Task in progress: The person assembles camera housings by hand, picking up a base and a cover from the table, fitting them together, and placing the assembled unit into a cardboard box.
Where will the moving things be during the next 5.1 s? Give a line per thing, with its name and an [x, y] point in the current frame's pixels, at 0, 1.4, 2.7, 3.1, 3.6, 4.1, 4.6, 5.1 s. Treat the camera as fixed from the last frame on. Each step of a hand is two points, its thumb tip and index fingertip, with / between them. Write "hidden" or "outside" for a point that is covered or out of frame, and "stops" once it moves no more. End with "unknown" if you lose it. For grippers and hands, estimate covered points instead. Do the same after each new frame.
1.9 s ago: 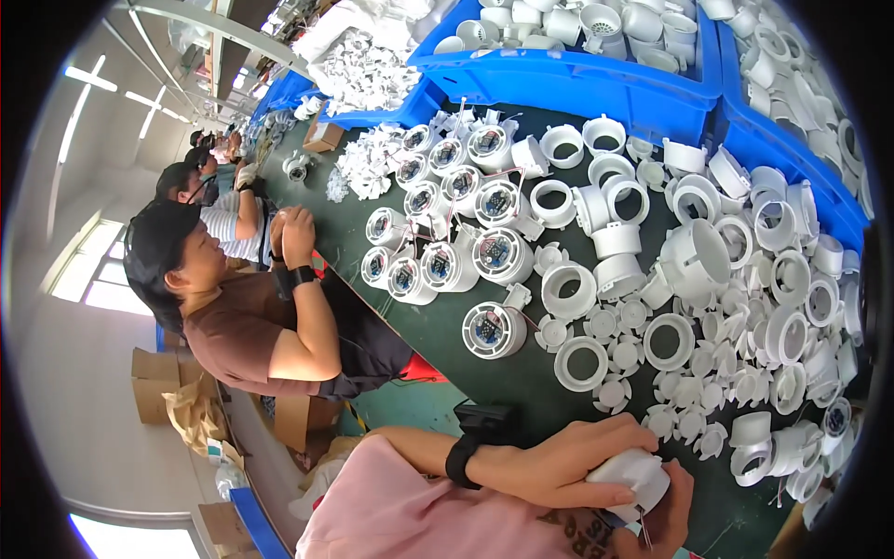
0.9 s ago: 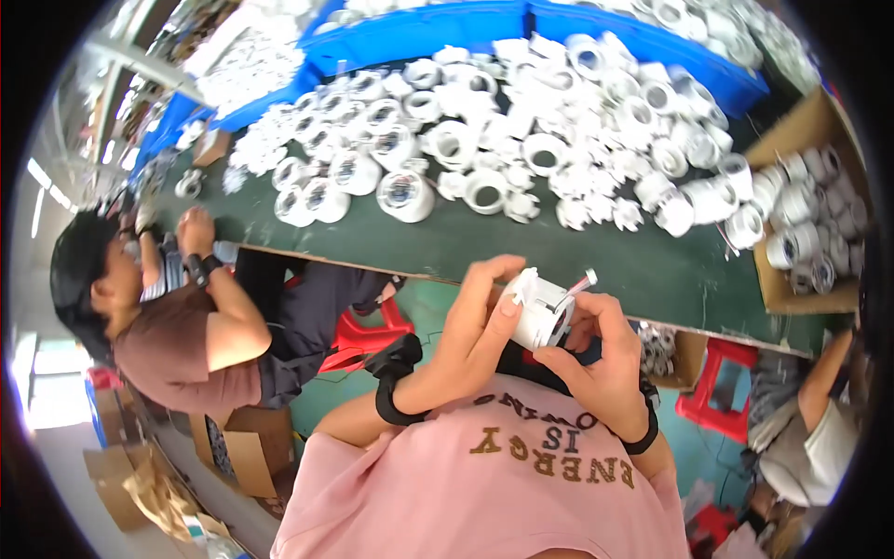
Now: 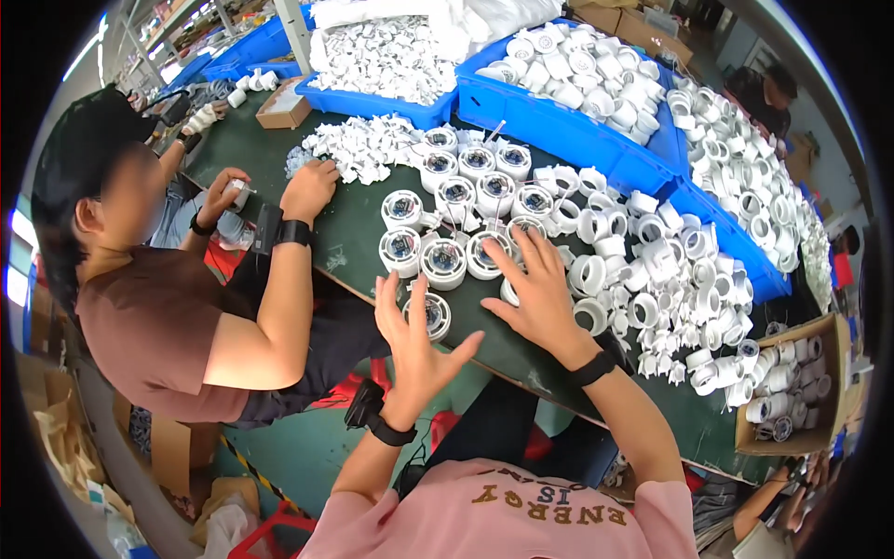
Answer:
white plastic ring: [513, 291] [565, 266] stops
white wired camera module: hidden [740, 383] [724, 408] [722, 405] [725, 408] [726, 401] [726, 400] [734, 415]
white housing cup with bracket: hidden hidden hidden hidden hidden hidden [756, 256] [654, 252]
left hand: [463, 323]/[412, 273] [493, 306]/[473, 257] [632, 116]/[638, 109] [674, 81]/[667, 80] [728, 141]/[720, 142] [768, 205]/[758, 190] [741, 270]/[749, 259] [655, 277]/[651, 226]
right hand: [493, 299]/[490, 243] [728, 394]/[748, 371] [716, 411]/[736, 397] [712, 409]/[734, 394] [714, 409]/[736, 393] [718, 402]/[738, 387] [720, 401]/[739, 386] [738, 414]/[746, 412]

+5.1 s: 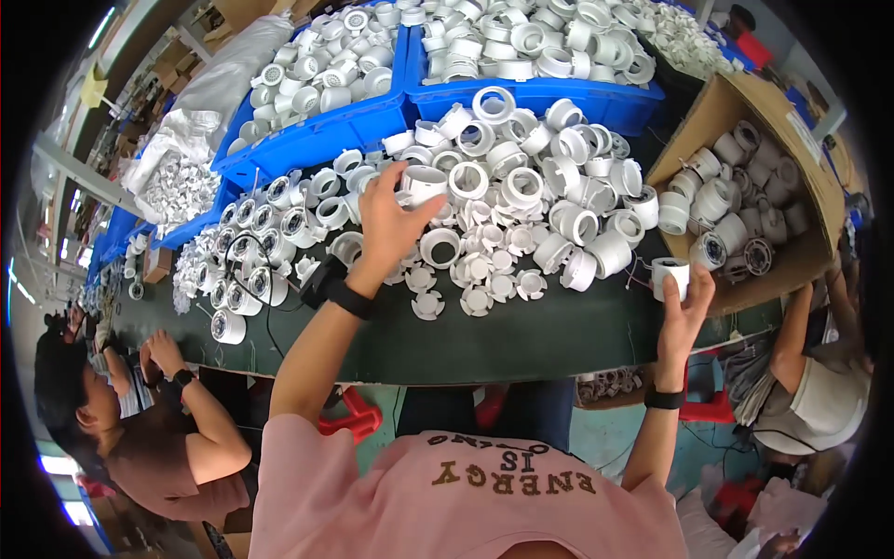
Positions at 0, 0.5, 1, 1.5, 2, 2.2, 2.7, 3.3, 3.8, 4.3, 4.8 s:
white plastic ring: [335, 268] [335, 268] [335, 268] [335, 268] [300, 308] [394, 238] hidden hidden hidden hidden hidden
white wired camera module: [670, 278] [563, 374] [492, 416] [465, 355] [358, 462] [276, 463] [255, 335] hidden hidden [249, 331] [249, 331]
white housing cup with bracket: [422, 186] [493, 388] [459, 411] [444, 361] [335, 440] [272, 463] [252, 337] hidden hidden [257, 334] [257, 334]
white wired camera module: hidden hidden hidden hidden hidden hidden hidden [704, 252] [666, 251] [595, 298] [548, 342]
white housing cup with bracket: hidden hidden hidden hidden hidden hidden hidden hidden hidden [518, 288] [504, 332]
left hand: [439, 206]/[402, 165] [488, 394]/[509, 353] [455, 425]/[466, 376] [455, 386]/[442, 333] [319, 507]/[335, 414] [253, 464]/[274, 427] [238, 329]/[242, 325] [341, 135]/[328, 117] [333, 81]/[326, 79] [518, 287]/[554, 263] [517, 372]/[531, 317]
right hand: [671, 275]/[687, 265] [594, 421]/[583, 370] [488, 460]/[504, 385] [457, 413]/[464, 345] [316, 327]/[314, 321] [381, 267]/[378, 257] [600, 290]/[605, 267] [692, 252]/[711, 240] [664, 270]/[689, 243] [615, 351]/[641, 268] [542, 417]/[576, 360]

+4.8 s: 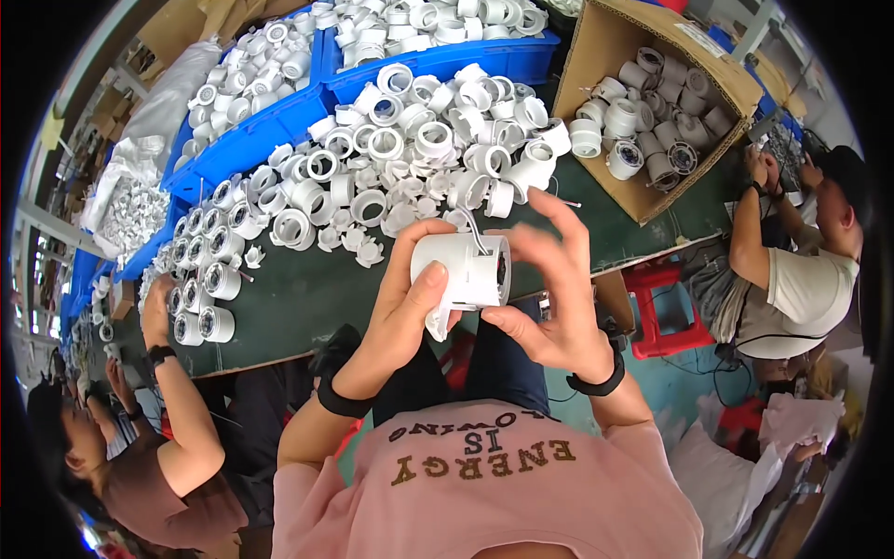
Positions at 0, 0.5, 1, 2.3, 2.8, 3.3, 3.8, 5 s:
white wired camera module: [487, 271] [468, 309] [427, 290] [232, 302] stops
white housing cup with bracket: [444, 271] [442, 308] [409, 276] [240, 304] stops
white wired camera module: hidden hidden hidden [600, 186] [465, 273] [433, 327] [282, 303] hidden
white housing cup with bracket: hidden hidden hidden [250, 91] [427, 269] [402, 326] [279, 306] hidden
left hand: [442, 267]/[451, 227] [435, 259]/[458, 291] [440, 284]/[417, 248] [252, 103]/[241, 83] [450, 293]/[434, 224] [390, 314]/[389, 278] [279, 298]/[279, 284] [294, 97]/[290, 85]
right hand: [483, 317]/[497, 247] [479, 348]/[458, 288] [451, 323]/[449, 258] [588, 197]/[616, 171] [475, 296]/[466, 247] [440, 368]/[445, 287] [540, 201]/[550, 163] [582, 171]/[601, 147]

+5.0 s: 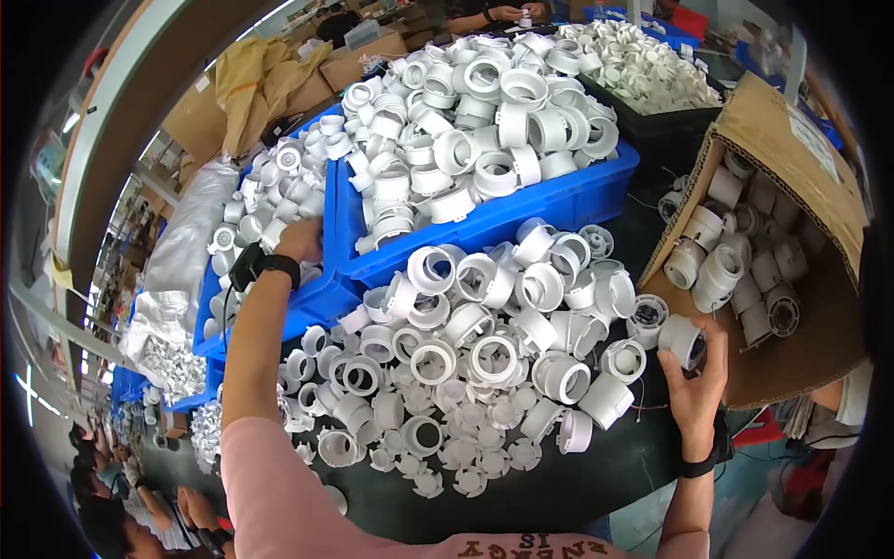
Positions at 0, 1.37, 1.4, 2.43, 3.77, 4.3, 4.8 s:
white wired camera module: [683, 342] [503, 526] [500, 521] [331, 493] stops
white housing cup with bracket: hidden [475, 518] [473, 513] [340, 494] stops
white wired camera module: hidden hidden hidden [715, 302] [700, 365] outside outside
white housing cup with bracket: hidden hidden hidden hidden [343, 459] outside outside
left hand: [320, 244]/[314, 225] outside/[464, 535] outside/[462, 532] [230, 391]/[228, 379] [341, 508]/[343, 420] [467, 557]/[529, 552] outside/[491, 546]
right hand: [668, 355]/[693, 322] outside outside/[526, 558] [706, 269]/[739, 244] [720, 308]/[736, 280] outside outside

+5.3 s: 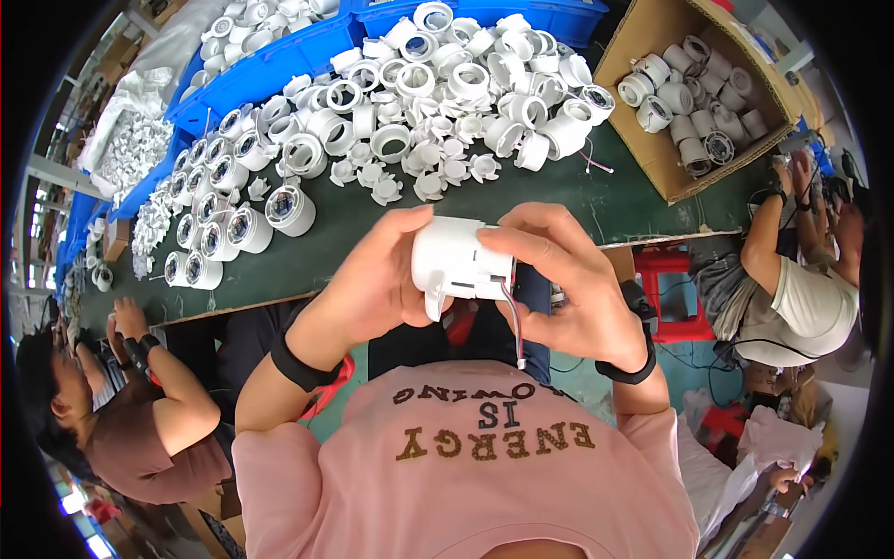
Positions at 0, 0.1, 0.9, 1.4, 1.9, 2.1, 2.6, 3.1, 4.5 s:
white wired camera module: [493, 261] [496, 252] [438, 253] [225, 289] hidden hidden hidden [183, 254] [183, 254]
white housing cup with bracket: [447, 259] [455, 246] [410, 244] [233, 290] hidden hidden hidden [191, 256] [191, 256]
white wired camera module: hidden hidden [672, 107] [658, 110] [644, 129] [644, 131] [638, 111] [526, 166] [262, 290]
white housing cup with bracket: hidden hidden hidden hidden hidden outside outside [483, 201] [259, 295]
left hand: [425, 206]/[473, 225] [436, 218]/[471, 206] [416, 268]/[391, 212] [222, 283]/[230, 294] [302, 42]/[289, 32] [315, 20]/outside outside [500, 234]/[506, 161] [254, 280]/[261, 276]
right hand: [518, 296]/[506, 226] [514, 293]/[507, 218] [439, 291]/[446, 223] [648, 115]/[666, 98] [633, 135]/[653, 118] [634, 140]/[655, 121] [637, 134]/[652, 116] [539, 216]/[535, 158] [560, 140]/[582, 109]

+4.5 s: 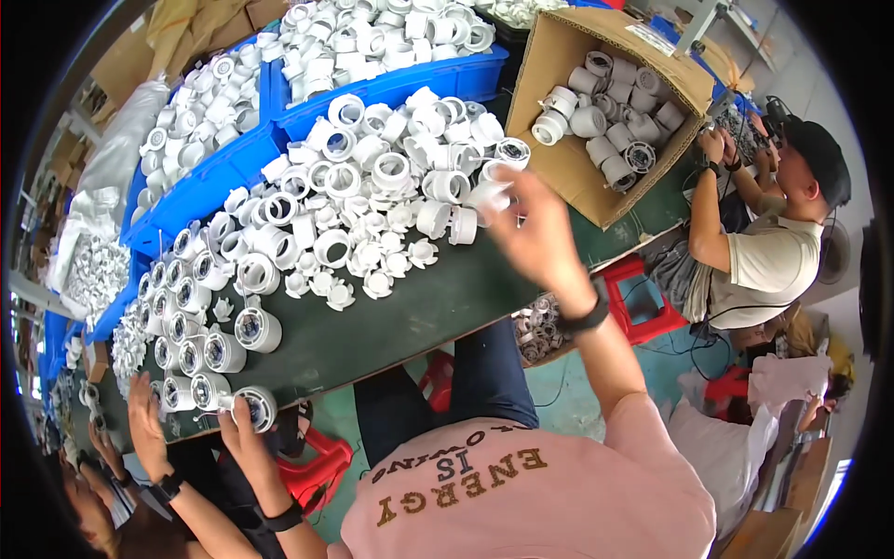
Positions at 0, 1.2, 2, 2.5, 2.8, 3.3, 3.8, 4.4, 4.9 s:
white wired camera module: [254, 409] hidden [205, 374] stops
white housing cup with bracket: [250, 409] hidden [215, 374] stops
white wired camera module: hidden [559, 177] [439, 309] [429, 338] [406, 329] [224, 378] [223, 370] stops
white housing cup with bracket: hidden hidden [407, 320] [401, 343] [381, 331] [234, 376] [233, 368] stops
white wired camera module: [489, 203] [489, 203] [489, 203] [489, 203] [489, 203] [489, 203] [501, 205] [531, 200] [436, 331]
white housing cup with bracket: hidden hidden hidden hidden hidden hidden [200, 145] [191, 129] [400, 330]
left hand: [242, 397]/[247, 390] [248, 144]/[248, 132] [377, 273]/[435, 281] [379, 359]/[385, 302] [385, 364]/[359, 311] [216, 371]/[226, 384] [213, 153]/[193, 140] [183, 123]/[179, 128] [387, 316]/[397, 275]
right hand: [488, 210]/[503, 173] [552, 173]/[565, 158] [460, 356]/[432, 267] [445, 379]/[424, 297] [414, 364]/[404, 297] [485, 188]/[522, 187] [497, 201]/[522, 187] [530, 201]/[534, 180] [454, 357]/[430, 291]

